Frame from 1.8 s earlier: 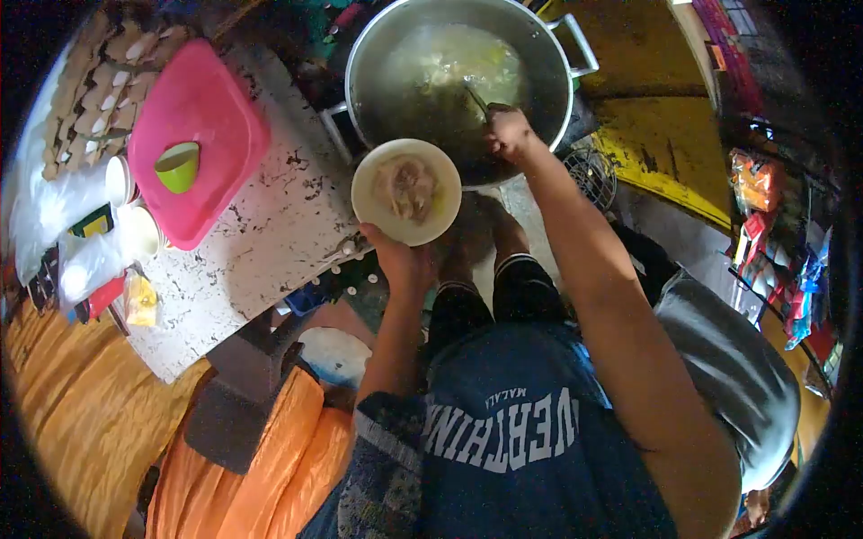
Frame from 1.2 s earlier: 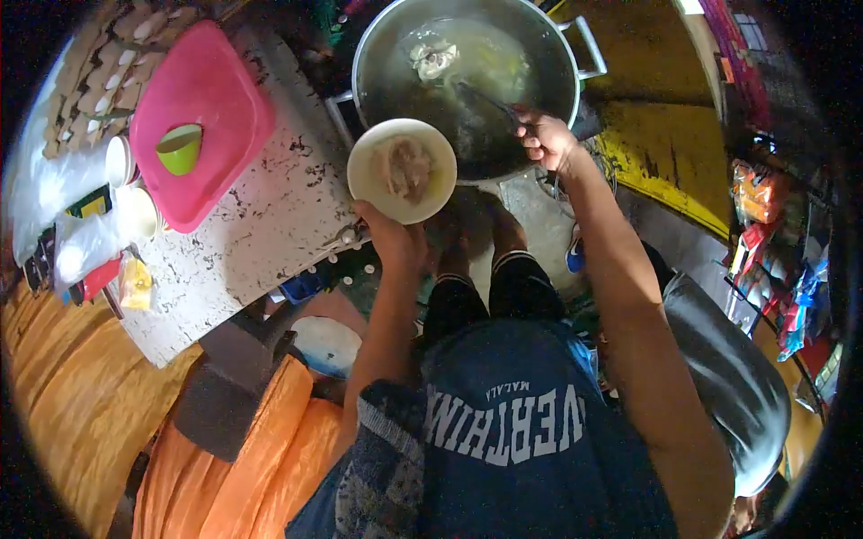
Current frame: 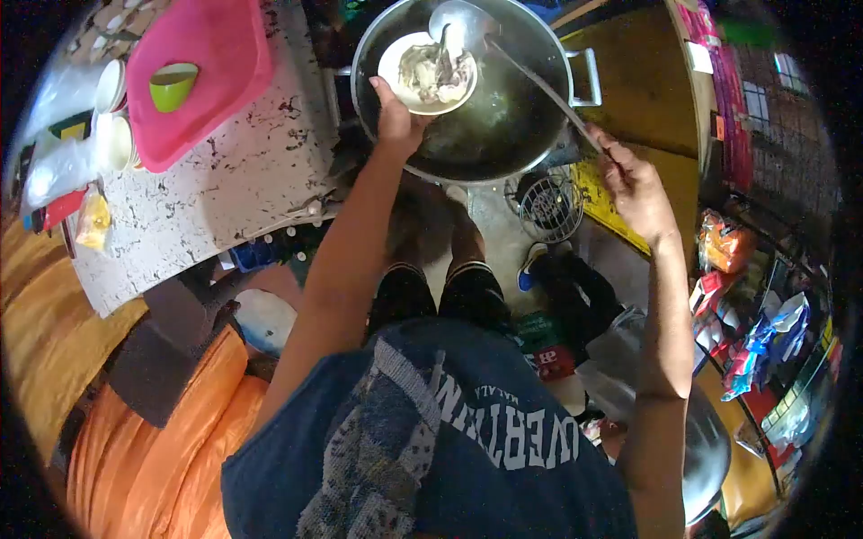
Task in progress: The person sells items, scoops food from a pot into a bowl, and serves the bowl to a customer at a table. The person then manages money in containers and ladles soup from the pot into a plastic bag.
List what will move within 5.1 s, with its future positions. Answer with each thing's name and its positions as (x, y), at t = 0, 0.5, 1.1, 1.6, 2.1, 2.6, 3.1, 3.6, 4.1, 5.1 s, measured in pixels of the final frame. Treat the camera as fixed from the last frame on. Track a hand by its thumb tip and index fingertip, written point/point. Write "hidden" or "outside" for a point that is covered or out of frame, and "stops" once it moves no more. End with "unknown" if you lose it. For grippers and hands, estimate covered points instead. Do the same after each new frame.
cream soup bowl: (427, 74) (428, 76) (392, 90) (385, 140) (391, 124) (410, 90) (390, 78) (384, 121) (402, 185) (398, 181)
long metal ladle: (529, 75) (502, 90) (543, 101) (478, 92) (493, 77) (499, 98) (516, 96) (477, 112) (518, 90) (458, 80)
left hand: (374, 77)/(419, 63) (374, 84)/(410, 66) (337, 104)/(375, 79) (336, 155)/(362, 137) (344, 136)/(371, 118) (361, 96)/(394, 76) (335, 92)/(372, 60) (326, 142)/(360, 106) (348, 196)/(377, 174) (348, 196)/(377, 177)
right hand: (604, 167)/(591, 138) (576, 187)/(556, 144) (584, 174)/(583, 155) (481, 118)/(479, 120) (515, 112)/(508, 107) (573, 191)/(566, 158) (530, 155)/(529, 143) (487, 154)/(486, 142) (510, 141)/(520, 123) (489, 120)/(482, 121)

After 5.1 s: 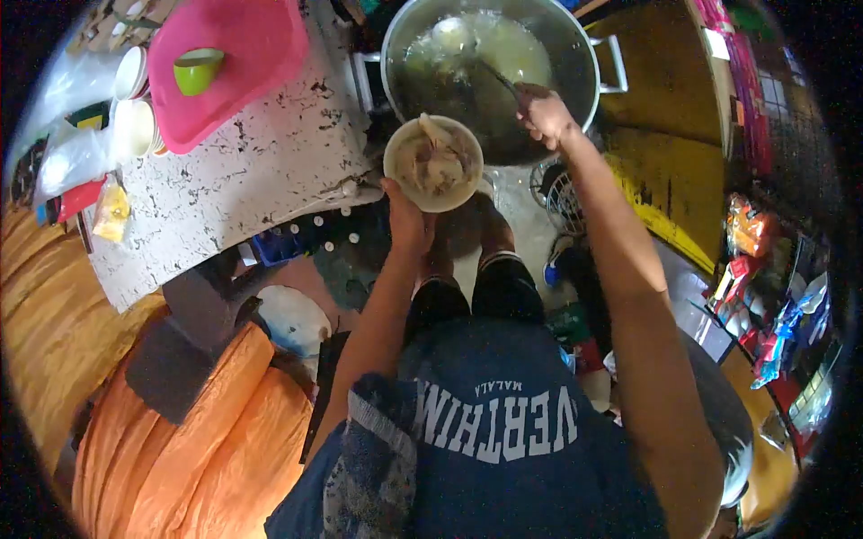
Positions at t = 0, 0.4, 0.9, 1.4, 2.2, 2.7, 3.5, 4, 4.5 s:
cream soup bowl: (433, 163) (433, 175) (430, 179) (427, 175) (458, 85) (456, 84) (441, 75) (460, 68) (437, 82)
long metal ladle: (488, 66) (479, 77) (455, 69) (459, 95) (537, 69) (568, 73) (556, 97) (593, 67) (505, 67)
left hand: (383, 177)/(410, 161) (381, 187)/(408, 171) (381, 192)/(408, 176) (377, 190)/(403, 172) (402, 92)/(438, 77) (405, 90)/(437, 77) (392, 82)/(420, 68) (410, 70)/(440, 59) (385, 89)/(410, 79)
right hand: (521, 105)/(514, 106) (491, 106)/(497, 102) (475, 99)/(478, 91) (488, 128)/(483, 125) (673, 164)/(648, 127) (613, 136)/(607, 119) (594, 157)/(584, 145) (630, 144)/(624, 123) (520, 101)/(512, 97)

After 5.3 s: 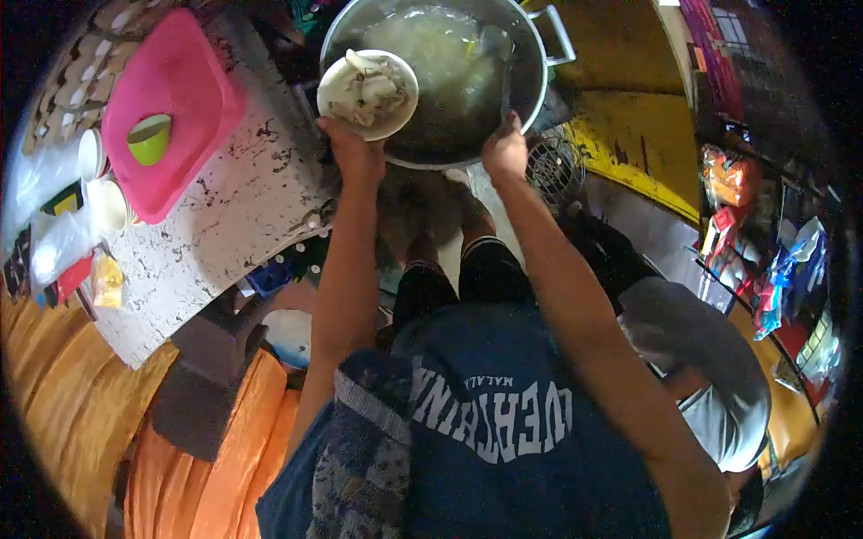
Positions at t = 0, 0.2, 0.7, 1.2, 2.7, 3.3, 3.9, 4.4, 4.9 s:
cream soup bowl: (368, 96) (368, 97) (384, 82) (405, 76) (383, 155) (364, 171) (303, 253) (285, 274) hidden
long metal ladle: (506, 81) (485, 83) (488, 73) (487, 75) (183, 127) stops
large aluminum pot lid: hidden hidden hidden hidden hidden hidden outside (453, 88) (444, 73)
left hand: (318, 118)/(342, 98) (317, 119)/(342, 98) (339, 98)/(364, 82) (349, 85)/(384, 66) (310, 174)/(352, 136) (282, 220)/(327, 173) (235, 296)/(273, 244) (229, 314)/(254, 267) unknown
right hand: (497, 133)/(510, 109) (480, 116)/(485, 103) (554, 132)/(542, 118) (579, 176)/(567, 139) (231, 4)/outside unknown

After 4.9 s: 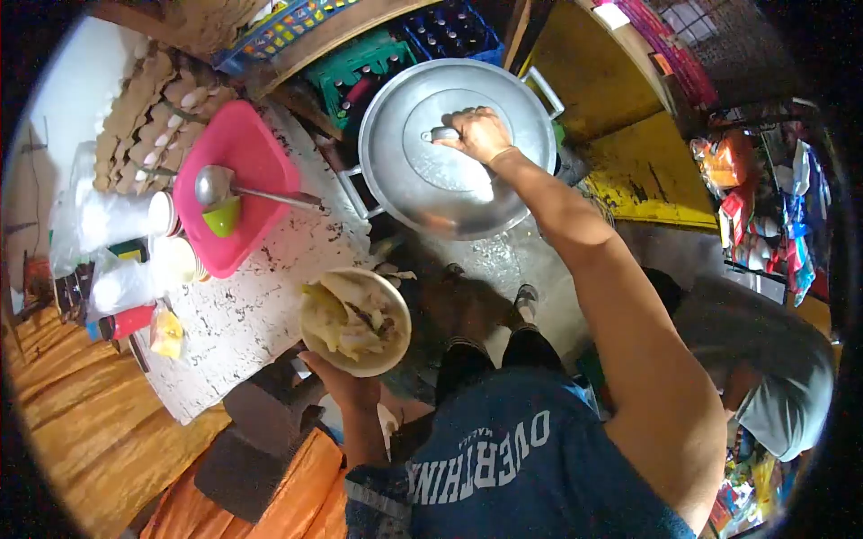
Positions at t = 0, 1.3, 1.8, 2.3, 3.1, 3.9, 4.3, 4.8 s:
cream soup bowl: hidden (413, 320) (483, 323) (603, 327) (697, 356) (708, 347) (716, 332) (724, 339)
large aluminum pot lid: (457, 147) (467, 149) (479, 144) stops
right hand: (439, 143)/(453, 127) (453, 148)/(456, 130) (590, 275)/(599, 259) (614, 409)/(621, 404) (565, 450)/(558, 452) (557, 468)/(550, 466) (545, 468)/(536, 469) (563, 468)/(555, 469)

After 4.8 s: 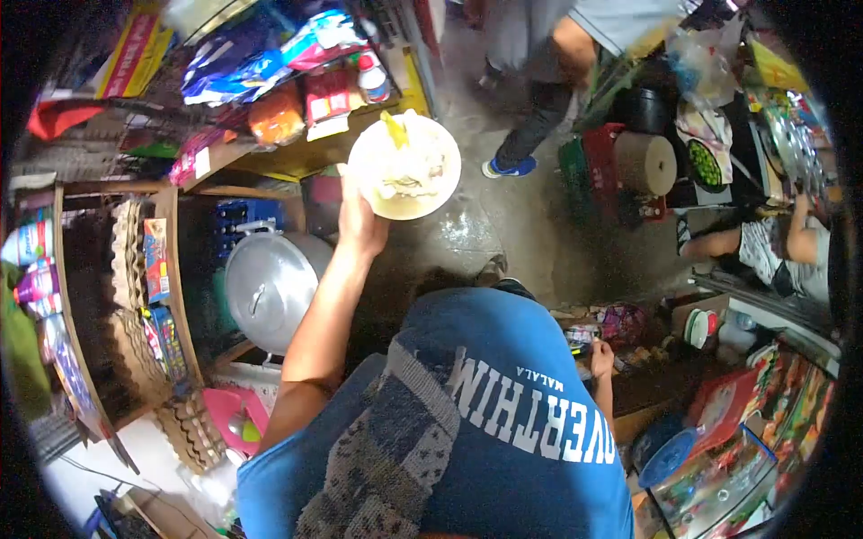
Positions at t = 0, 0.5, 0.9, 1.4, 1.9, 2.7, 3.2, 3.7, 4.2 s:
cream soup bowl: (403, 166) (513, 99) (572, 9) outside outside outside outside (700, 1) (718, 28)
left hand: (343, 166)/(379, 151) (442, 94)/(467, 98) (521, 3)/(545, 14) outside outside outside outside outside/(702, 12) (718, 26)/(718, 41)
right hand: (597, 338)/(592, 347) (636, 291)/(634, 297) (635, 262)/(631, 273) (637, 206)/(635, 214) (626, 137)/(625, 144) (612, 30)/(604, 34) (694, 6)/(686, 7) (714, 16)/(707, 18) (729, 44)/(721, 46)

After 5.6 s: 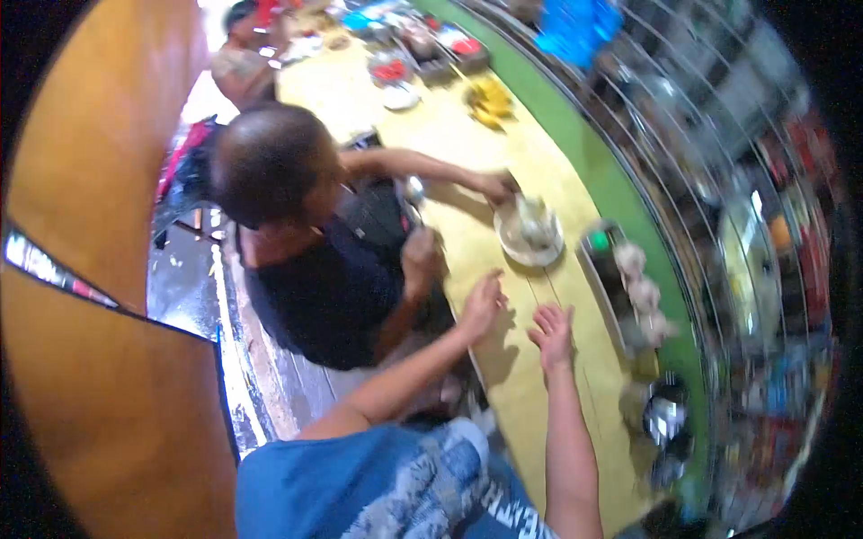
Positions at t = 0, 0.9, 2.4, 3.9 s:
left hand: (495, 283)/(500, 275) (499, 490)/(507, 477) (540, 518)/(564, 510) (614, 524)/(626, 502)
right hand: (570, 308)/(549, 303) (507, 520)/(515, 510) outside/(441, 536) (691, 493)/(683, 492)

